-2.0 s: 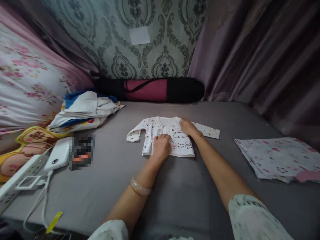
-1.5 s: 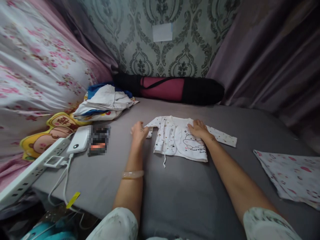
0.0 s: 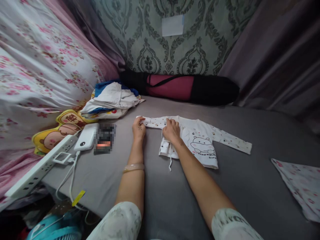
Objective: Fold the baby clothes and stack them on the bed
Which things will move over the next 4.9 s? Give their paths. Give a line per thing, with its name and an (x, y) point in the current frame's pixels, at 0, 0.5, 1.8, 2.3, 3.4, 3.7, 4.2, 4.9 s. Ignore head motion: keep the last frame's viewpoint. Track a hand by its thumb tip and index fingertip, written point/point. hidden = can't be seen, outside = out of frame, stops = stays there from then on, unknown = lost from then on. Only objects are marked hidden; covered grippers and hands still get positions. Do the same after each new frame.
left hand: (142, 125)/(146, 119) (142, 125)/(147, 121) (183, 157)/(179, 151) (184, 152)/(180, 146) (189, 149)/(192, 152) (175, 143)/(174, 148) (166, 147)/(163, 150) (163, 152)/(160, 153)
right hand: (167, 127)/(167, 119) (166, 128)/(164, 119) (186, 153)/(185, 148) (190, 145)/(189, 146) (190, 144)/(188, 144) (188, 143)/(188, 146) (181, 126)/(182, 124) (184, 123)/(184, 121)

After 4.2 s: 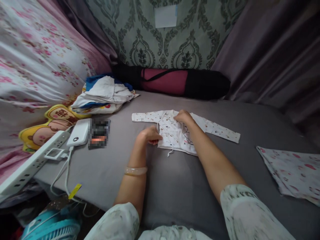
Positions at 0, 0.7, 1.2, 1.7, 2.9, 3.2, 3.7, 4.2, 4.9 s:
left hand: (161, 140)/(158, 143) (158, 144)/(155, 145) (163, 141)/(163, 140) (170, 133)/(168, 136) (173, 136)/(172, 135) (172, 136)/(171, 135) (171, 136)/(170, 136) (170, 136)/(168, 135) (169, 137)/(167, 136)
right hand: (176, 120)/(177, 118) (179, 116)/(178, 114) (162, 119)/(165, 112) (182, 108)/(178, 108) (184, 118)/(183, 118) (184, 121)/(182, 119) (179, 141)/(183, 131) (182, 163)/(177, 153) (199, 151)/(203, 159)

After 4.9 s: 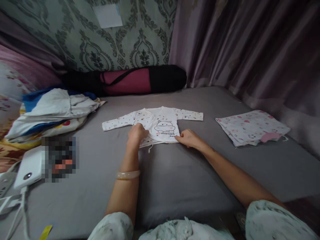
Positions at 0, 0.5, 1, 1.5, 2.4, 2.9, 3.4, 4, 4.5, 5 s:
left hand: (146, 134)/(145, 133) (152, 128)/(152, 127) (178, 136)/(177, 133) (181, 140)/(180, 131) (181, 140)/(177, 131) (140, 129)/(143, 131) unknown
right hand: (176, 137)/(181, 143) (176, 135)/(183, 139) (179, 119)/(175, 119) (178, 117)/(175, 118) (158, 113)/(159, 108) (146, 125)/(150, 117) (145, 128)/(148, 120) (137, 135)/(136, 127) (139, 130)/(138, 124) (171, 113)/(168, 112)

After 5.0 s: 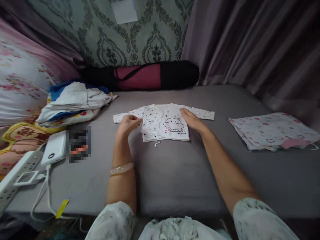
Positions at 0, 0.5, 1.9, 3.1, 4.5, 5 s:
left hand: (143, 120)/(141, 123) (166, 124)/(164, 117) (152, 116)/(154, 114) (173, 129)/(170, 121) (181, 113)/(184, 109) (186, 113)/(183, 107)
right hand: (180, 109)/(177, 109) (171, 123)/(173, 115) (171, 121)/(171, 114) (179, 113)/(181, 110) unknown

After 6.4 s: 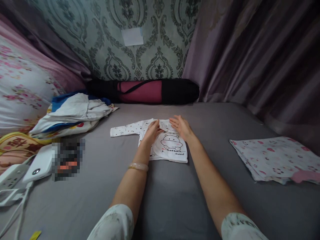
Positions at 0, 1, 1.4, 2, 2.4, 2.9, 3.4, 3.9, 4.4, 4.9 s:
left hand: (158, 119)/(159, 120) (158, 127)/(159, 123) (157, 129)/(159, 123) (159, 129)/(160, 125) (158, 129)/(159, 125) (156, 129)/(161, 125) (140, 124)/(141, 123) (118, 129)/(113, 129) (115, 126)/(114, 127) (114, 118)/(112, 121)
right hand: (180, 116)/(173, 116) (178, 129)/(174, 124) (180, 130)/(180, 123) (172, 129)/(175, 123) (173, 128)/(176, 122) (172, 129)/(175, 124) (156, 129)/(159, 122) (152, 131)/(156, 124) (141, 126)/(140, 125) (137, 130)/(140, 122)

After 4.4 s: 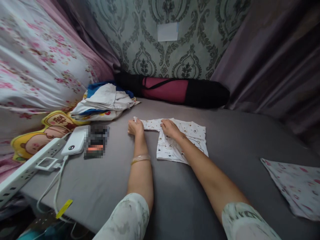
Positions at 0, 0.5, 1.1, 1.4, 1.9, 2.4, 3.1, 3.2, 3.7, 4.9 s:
left hand: (137, 120)/(136, 121) (138, 112)/(136, 114) (154, 106)/(153, 108) (171, 110)/(170, 113) (157, 112)/(160, 112) (166, 129)/(168, 119) (167, 126)/(169, 119) (174, 125)/(176, 118) (177, 128)/(177, 124) (175, 126)/(171, 121)
right hand: (162, 124)/(161, 123) (157, 128)/(160, 119) (172, 119)/(171, 118) (186, 122)/(180, 124) (184, 123)/(183, 123) (190, 127)/(188, 127) (197, 130)/(196, 126) (188, 127)/(187, 121) (178, 132)/(178, 124) (184, 130)/(187, 124)

